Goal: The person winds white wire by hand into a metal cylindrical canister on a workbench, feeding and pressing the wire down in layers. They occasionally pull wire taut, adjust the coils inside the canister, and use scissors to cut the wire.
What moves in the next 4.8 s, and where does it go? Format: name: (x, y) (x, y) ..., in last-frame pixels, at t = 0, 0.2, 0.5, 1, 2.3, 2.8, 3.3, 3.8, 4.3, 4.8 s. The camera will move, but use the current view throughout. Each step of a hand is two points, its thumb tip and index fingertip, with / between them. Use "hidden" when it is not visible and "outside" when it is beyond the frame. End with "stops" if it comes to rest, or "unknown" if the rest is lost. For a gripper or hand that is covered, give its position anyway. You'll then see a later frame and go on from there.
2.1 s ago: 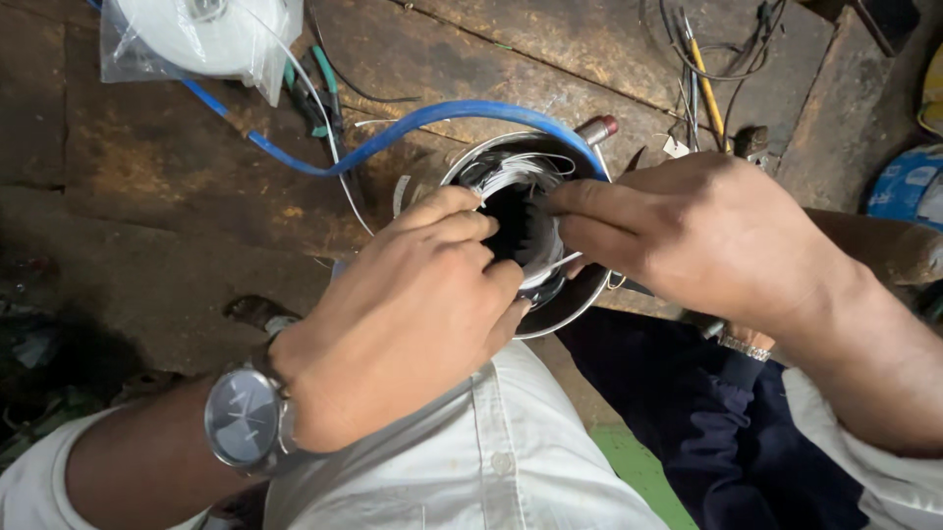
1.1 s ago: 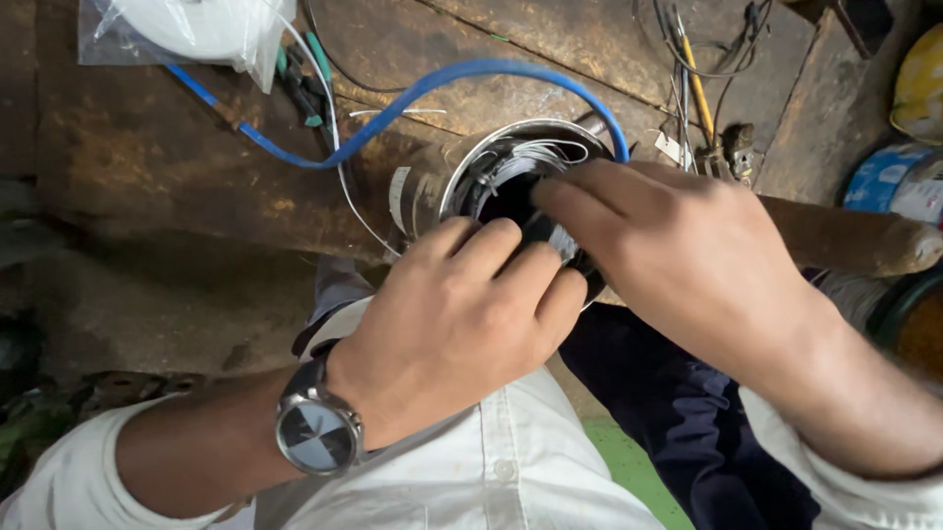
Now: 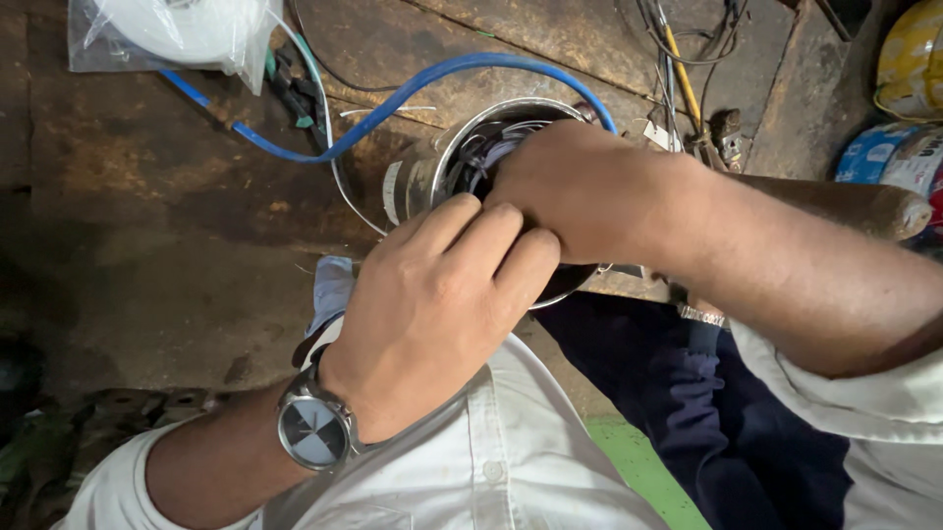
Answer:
white binding strip (wire): hidden hidden hidden hidden (549, 302) (557, 300) (572, 285) (600, 255) (565, 306) (554, 311)
left hand: (517, 278)/(529, 257) (520, 279)/(527, 257) (522, 279)/(529, 256) (520, 279)/(528, 250) (516, 275)/(520, 256) (519, 277)/(527, 256) (535, 282)/(537, 275) (586, 291)/(553, 278) (601, 348)/(557, 332) (495, 352)/(522, 333)
right hand: (526, 246)/(528, 240) (536, 243)/(533, 234) (533, 242)/(532, 237) (530, 242)/(531, 237) (537, 241)/(534, 234) (538, 236)/(539, 230) (537, 250)/(520, 243) (543, 249)/(516, 244) (607, 342)/(597, 311) (612, 288)/(601, 257)

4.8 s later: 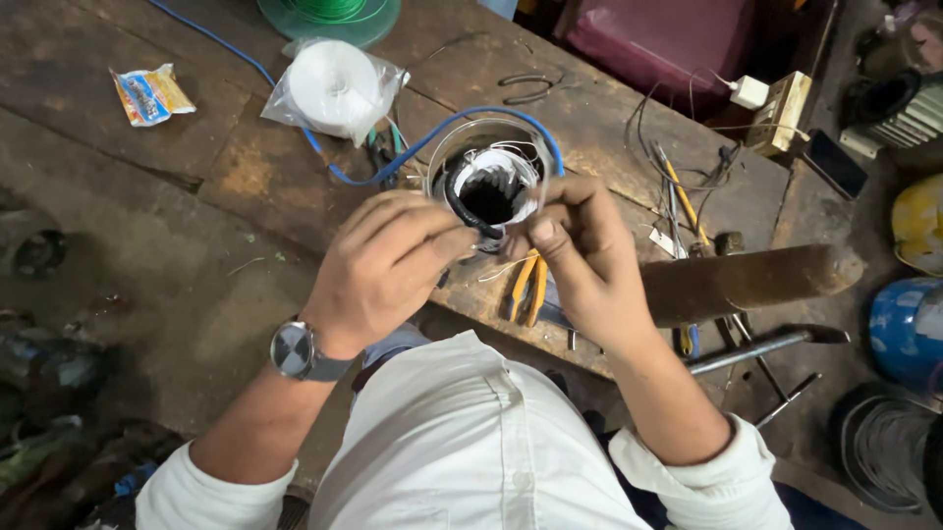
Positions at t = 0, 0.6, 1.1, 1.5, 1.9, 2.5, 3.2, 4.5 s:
white binding strip (wire): (498, 236) (376, 336) (490, 166) (494, 228) (504, 245) (505, 245) (512, 240) (518, 220)
left hand: (449, 256)/(468, 234) (459, 256)/(482, 238) (443, 254)/(471, 240) (454, 248)/(466, 226) (461, 239)/(476, 210) (472, 232)/(483, 208) (479, 231)/(485, 208) (478, 223)/(487, 196)
right hand: (545, 230)/(540, 209) (485, 306)/(474, 284) (551, 167)/(532, 137) (511, 190)/(489, 169) (528, 212)/(534, 221) (513, 224)/(522, 230) (507, 223)/(517, 230) (526, 181)/(516, 177)

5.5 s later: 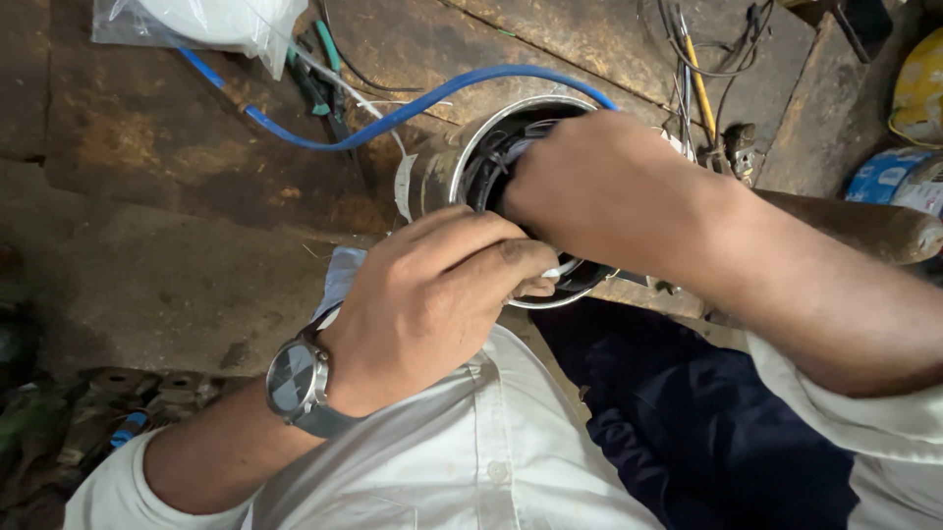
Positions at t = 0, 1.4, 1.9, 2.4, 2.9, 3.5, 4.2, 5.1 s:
white binding strip (wire): (557, 271) (569, 265) (575, 264) (663, 239) (588, 253) (539, 183) (585, 182) (563, 320)
left hand: (513, 278)/(544, 250) (530, 276)/(559, 251) (546, 283)/(556, 250) (544, 334)/(561, 287) (569, 262)/(522, 268) (514, 313)/(545, 298) (498, 304)/(543, 286) (504, 328)/(547, 315)
right hand: (552, 214)/(575, 225) (543, 216)/(562, 218) (539, 236)/(549, 227) (682, 201)/(668, 178) (640, 275)/(647, 253) (643, 197)/(597, 162) (659, 177)/(654, 124) (549, 209)/(537, 197)

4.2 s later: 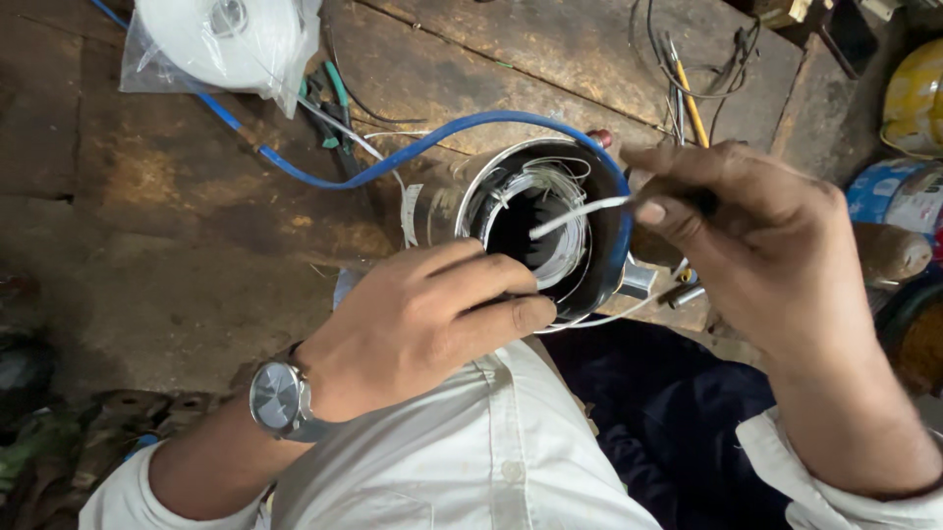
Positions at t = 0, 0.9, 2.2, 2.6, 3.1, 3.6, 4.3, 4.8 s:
white binding strip (wire): (581, 213) (565, 342) (572, 290) (597, 276) (595, 280) (559, 336) (525, 355) (552, 306)
left hand: (503, 330)/(544, 312) (509, 352)/(549, 339) (528, 368)/(579, 334) (548, 346)/(561, 327) (556, 340)/(559, 331) (547, 349)/(544, 318) (563, 278)/(613, 248) (514, 289)/(504, 254)
right hand: (649, 209)/(642, 161) (548, 237)/(537, 225) (553, 268)/(533, 260) (559, 259)/(538, 244) (552, 252)/(521, 248) (593, 363)/(579, 336) (565, 376)/(575, 368) (577, 403)/(576, 397)

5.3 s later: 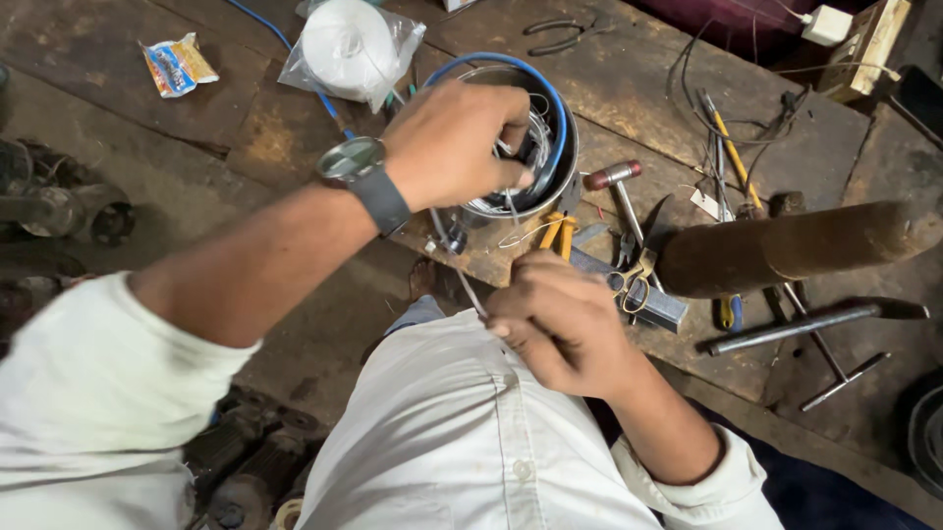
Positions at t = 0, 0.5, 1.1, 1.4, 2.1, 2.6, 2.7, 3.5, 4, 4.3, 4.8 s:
white binding strip (wire): (471, 291) (511, 226) (521, 256) (498, 231) (493, 215) (497, 224) (506, 220) (496, 175) (463, 184) (502, 191) (590, 199)
left hand: (526, 178)/(506, 139) (530, 145)/(502, 140) (483, 197)/(466, 187) (484, 238)/(504, 254) (436, 256)/(475, 221) (425, 235)/(464, 217) (431, 230)/(449, 221) (379, 194)/(361, 176) (395, 174)/(335, 184) (393, 154)/(365, 140) (572, 205)/(574, 185)
right hand: (497, 321)/(502, 318) (461, 293)/(459, 298) (480, 372)/(491, 364) (448, 365)/(450, 357) (466, 298)/(484, 263) (461, 289)/(488, 282) (469, 278)/(490, 267) (685, 166)/(658, 174) (538, 145)/(546, 149) (709, 202)/(692, 206) (621, 254)/(619, 272)

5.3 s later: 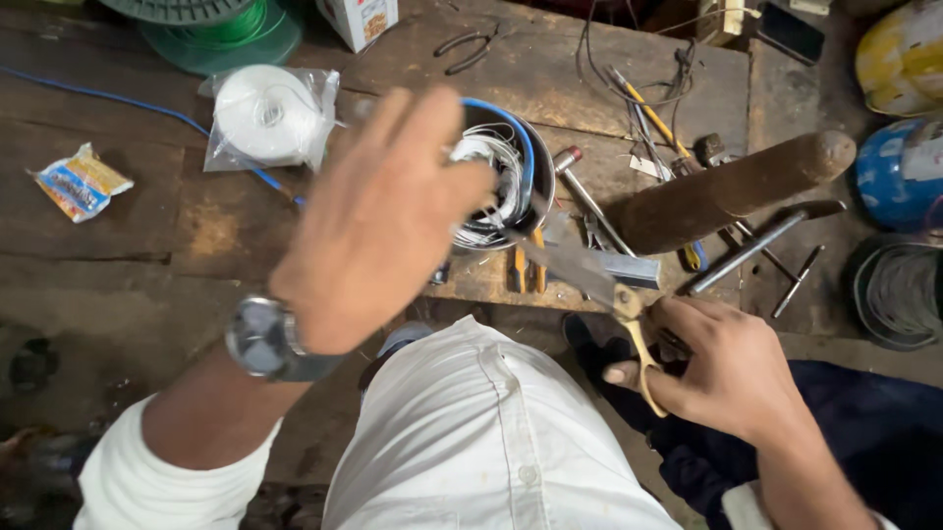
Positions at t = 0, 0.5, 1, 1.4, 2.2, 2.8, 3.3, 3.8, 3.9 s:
white binding strip (wire): (494, 221) (379, 86) (368, 115) (385, 127) (547, 266) (492, 205) (495, 174) (432, 249) (431, 243)
brass-handled scissors: (619, 299) (600, 285) (574, 291) (619, 321) (559, 245) stops
left hand: (462, 199)/(458, 203) (466, 188)/(461, 189) (444, 219)/(456, 199) (327, 142)/(309, 132) (478, 325)/(484, 305) (474, 136)/(481, 136) (467, 150)/(478, 143) (423, 223)/(454, 197) (420, 231)/(446, 201)
right hand: (612, 367)/(660, 322) (611, 362)/(643, 329) (557, 365)/(635, 354) (605, 397)/(664, 393) (523, 305)/(510, 275) (533, 221)/(536, 177) (509, 194)/(512, 150) (469, 278)/(472, 203) (459, 275)/(469, 212)

